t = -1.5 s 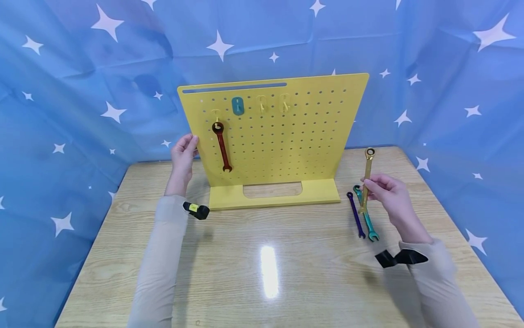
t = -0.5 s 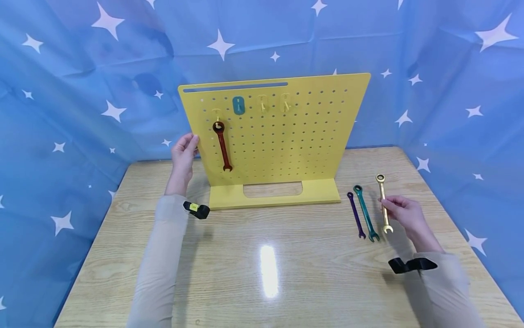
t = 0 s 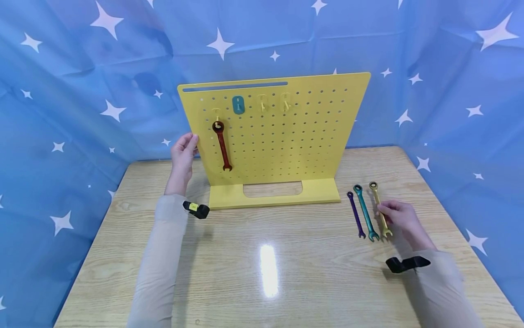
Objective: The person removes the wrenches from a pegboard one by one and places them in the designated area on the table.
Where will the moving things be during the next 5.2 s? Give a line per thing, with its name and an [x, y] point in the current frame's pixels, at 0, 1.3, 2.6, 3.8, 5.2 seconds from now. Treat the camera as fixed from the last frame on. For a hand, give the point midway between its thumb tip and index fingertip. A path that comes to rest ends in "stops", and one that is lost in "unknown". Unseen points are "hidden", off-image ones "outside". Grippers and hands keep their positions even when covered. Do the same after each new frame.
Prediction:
right hand: [385, 207] [384, 212] [353, 183] [307, 163] [252, 162]

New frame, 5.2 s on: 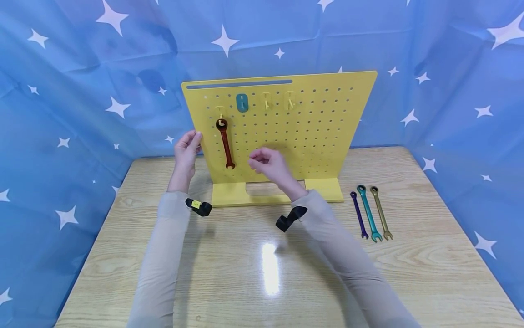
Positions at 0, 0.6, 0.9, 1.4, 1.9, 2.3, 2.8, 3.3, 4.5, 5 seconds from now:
red wrench: [226, 145] [226, 145] [226, 145] [225, 145] [223, 148] [226, 151] [226, 155] [226, 158] [225, 160] [236, 162]
right hand: [255, 160] [239, 151] [237, 146] [232, 145] [229, 149] [231, 151] [231, 156] [230, 158] [228, 157] [240, 161]

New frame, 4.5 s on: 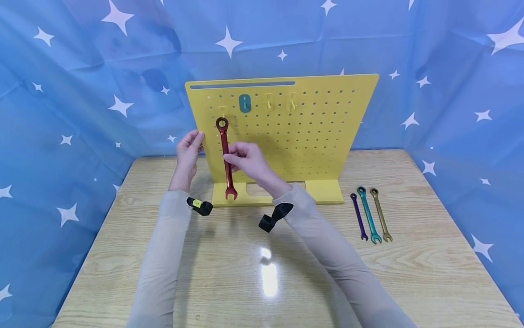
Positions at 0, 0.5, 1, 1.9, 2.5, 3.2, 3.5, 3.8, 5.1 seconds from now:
red wrench: [227, 159] [238, 162] [254, 165] [281, 172] [301, 175] [331, 176] [350, 175] [363, 177] [393, 205]
right hand: [230, 157] [242, 161] [258, 163] [287, 169] [306, 172] [336, 173] [355, 172] [369, 175] [396, 201]

